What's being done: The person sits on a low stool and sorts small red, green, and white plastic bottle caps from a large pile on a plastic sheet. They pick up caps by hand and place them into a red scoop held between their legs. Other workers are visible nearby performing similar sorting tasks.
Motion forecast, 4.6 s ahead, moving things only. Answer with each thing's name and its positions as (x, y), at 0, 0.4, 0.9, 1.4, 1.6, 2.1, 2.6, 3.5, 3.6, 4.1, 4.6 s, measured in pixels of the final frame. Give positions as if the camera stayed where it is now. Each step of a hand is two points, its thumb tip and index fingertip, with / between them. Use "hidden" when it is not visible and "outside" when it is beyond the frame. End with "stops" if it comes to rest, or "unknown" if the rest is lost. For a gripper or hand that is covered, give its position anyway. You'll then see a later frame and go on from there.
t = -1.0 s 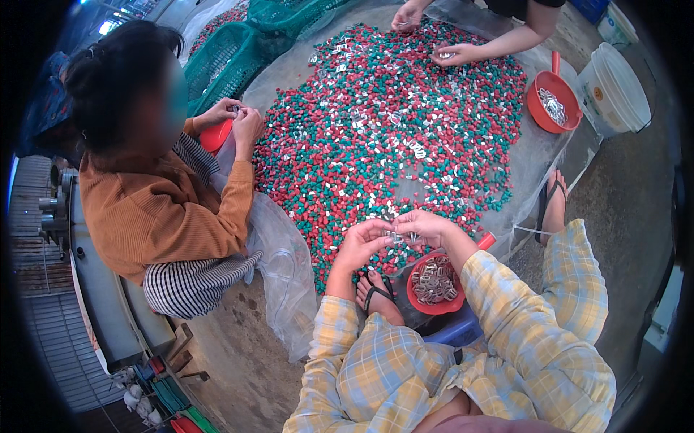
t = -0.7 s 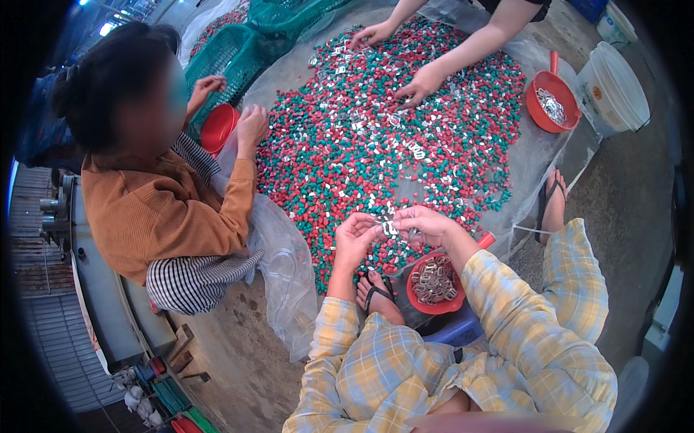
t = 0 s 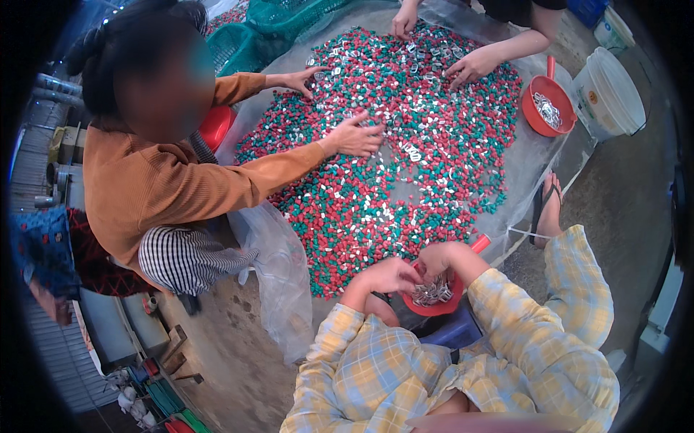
silver metal buckle: (413, 155) (413, 155) (413, 155) (413, 155) (414, 213) (417, 218) (397, 213) hidden hidden hidden hidden
left hand: (413, 283)/(419, 275) (388, 254)/(388, 242) (366, 178)/(371, 164) (394, 210)/(400, 199) (395, 237)/(392, 222) (389, 237)/(385, 227) (389, 216)/(386, 210) (409, 236)/(406, 226) (384, 225)/(379, 213) (404, 225)/(406, 213) (383, 228)/(370, 230)
right hand: (427, 286)/(428, 281) (425, 258)/(423, 254) (448, 191)/(441, 171) (434, 208)/(429, 195) (424, 220)/(428, 206) (418, 215)/(421, 211) (398, 214)/(395, 217) (422, 218)/(428, 212) (423, 223)/(427, 214) (422, 223)/(426, 218) (408, 294)/(411, 279)

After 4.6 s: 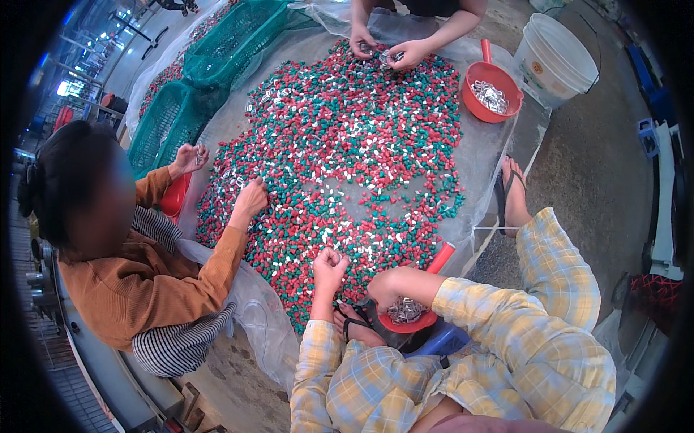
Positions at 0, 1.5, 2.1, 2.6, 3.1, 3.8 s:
left hand: (348, 258)/(335, 263) (315, 261)/(313, 244) (296, 275)/(296, 265) (308, 301)/(309, 297) (341, 305)/(339, 299) (320, 258)/(307, 265)
right hand: (385, 316)/(386, 301) (383, 232)/(389, 222) (526, 264)/(535, 230) (549, 265)/(559, 249) (535, 257)/(545, 239) (531, 252)/(541, 237)

